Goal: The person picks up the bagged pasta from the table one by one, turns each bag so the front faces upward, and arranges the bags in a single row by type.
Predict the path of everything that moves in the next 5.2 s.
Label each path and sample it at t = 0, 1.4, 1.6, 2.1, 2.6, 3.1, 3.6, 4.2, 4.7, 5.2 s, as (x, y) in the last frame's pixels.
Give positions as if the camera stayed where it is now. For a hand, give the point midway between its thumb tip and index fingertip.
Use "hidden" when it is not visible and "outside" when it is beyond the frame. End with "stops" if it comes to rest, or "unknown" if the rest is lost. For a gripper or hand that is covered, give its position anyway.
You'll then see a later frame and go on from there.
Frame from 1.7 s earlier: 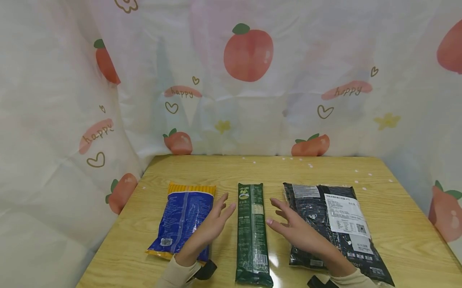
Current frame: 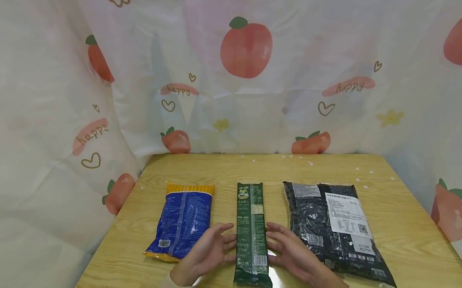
long green spaghetti pack: (251, 232) (251, 231) (252, 231) (254, 230) (256, 231) (261, 230) (263, 230) (260, 229) (251, 229) (247, 229)
left hand: (239, 223) (247, 234) (247, 232) (249, 232) (240, 224) (253, 231) (256, 233) (258, 234) (259, 237) (260, 240)
right hand: (274, 227) (272, 228) (272, 229) (275, 229) (278, 227) (282, 228) (282, 227) (275, 226) (262, 230) (256, 231)

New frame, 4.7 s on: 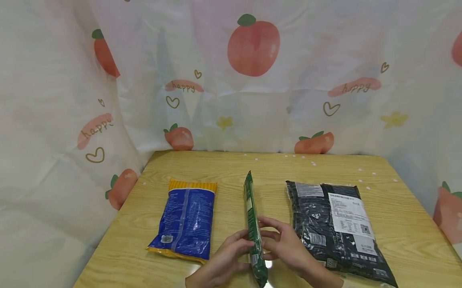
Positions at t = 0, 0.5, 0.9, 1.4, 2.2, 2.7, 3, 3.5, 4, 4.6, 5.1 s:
long green spaghetti pack: (253, 227) (249, 227) (249, 227) (248, 227) (247, 228) (246, 228) (245, 229) (244, 229) (244, 230) (245, 230) (249, 231)
left hand: (261, 235) (263, 238) (262, 240) (262, 241) (259, 243) (257, 243) (255, 242) (251, 239) (250, 241) (251, 241) (254, 240)
right hand: (264, 228) (259, 229) (258, 230) (255, 230) (256, 232) (264, 226) (268, 225) (264, 230) (264, 231) (262, 232) (267, 231)

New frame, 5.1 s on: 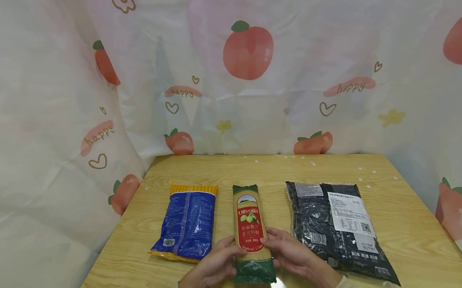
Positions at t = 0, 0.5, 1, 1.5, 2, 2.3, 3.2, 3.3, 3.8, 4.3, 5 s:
long green spaghetti pack: (250, 232) (251, 230) (253, 223) (255, 214) (256, 205) (256, 202) (258, 194) stops
left hand: (255, 241) (254, 238) (257, 230) (260, 221) (261, 213) (261, 210) (262, 202) (263, 202) (262, 202) (260, 201) (258, 198)
right hand: (267, 232) (270, 232) (272, 226) (274, 217) (274, 208) (274, 206) (275, 198) (275, 198) (276, 198) stops

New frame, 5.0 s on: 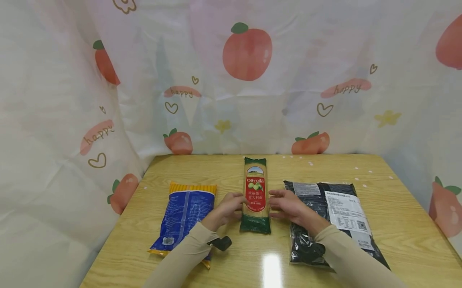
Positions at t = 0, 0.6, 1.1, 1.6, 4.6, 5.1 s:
left hand: (256, 197) (253, 192) (265, 201) (279, 212) (300, 230) (299, 230)
right hand: (277, 196) (293, 189) (319, 191) (348, 198) unknown

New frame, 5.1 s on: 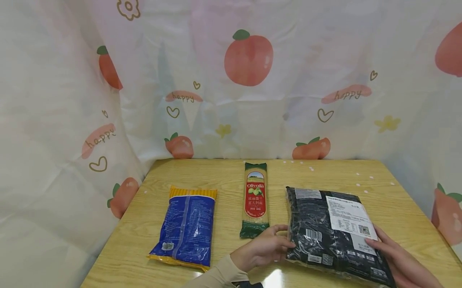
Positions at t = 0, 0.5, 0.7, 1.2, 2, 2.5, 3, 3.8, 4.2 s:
large black pasta bag: (334, 233) (336, 233) (337, 233) (343, 234) (347, 229) (349, 224) (353, 223) (346, 216) (334, 215)
left hand: (300, 235) (302, 228) (308, 228) (322, 232) (322, 228) (323, 219) (330, 220) (335, 218) (329, 218)

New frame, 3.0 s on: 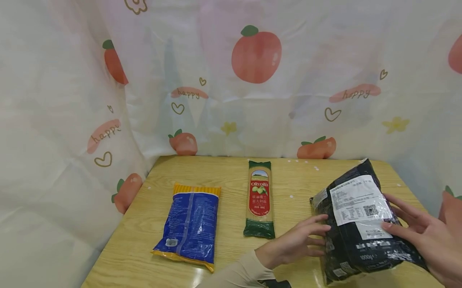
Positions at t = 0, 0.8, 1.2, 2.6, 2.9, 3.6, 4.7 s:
large black pasta bag: (360, 224) (353, 217) (341, 215) (316, 225) stops
left hand: (336, 220) (341, 219) (335, 218) (315, 213) (319, 221) (316, 233) (298, 221)
right hand: (390, 201) (371, 200) (355, 202) (308, 215) (307, 218) (327, 223) (358, 231)

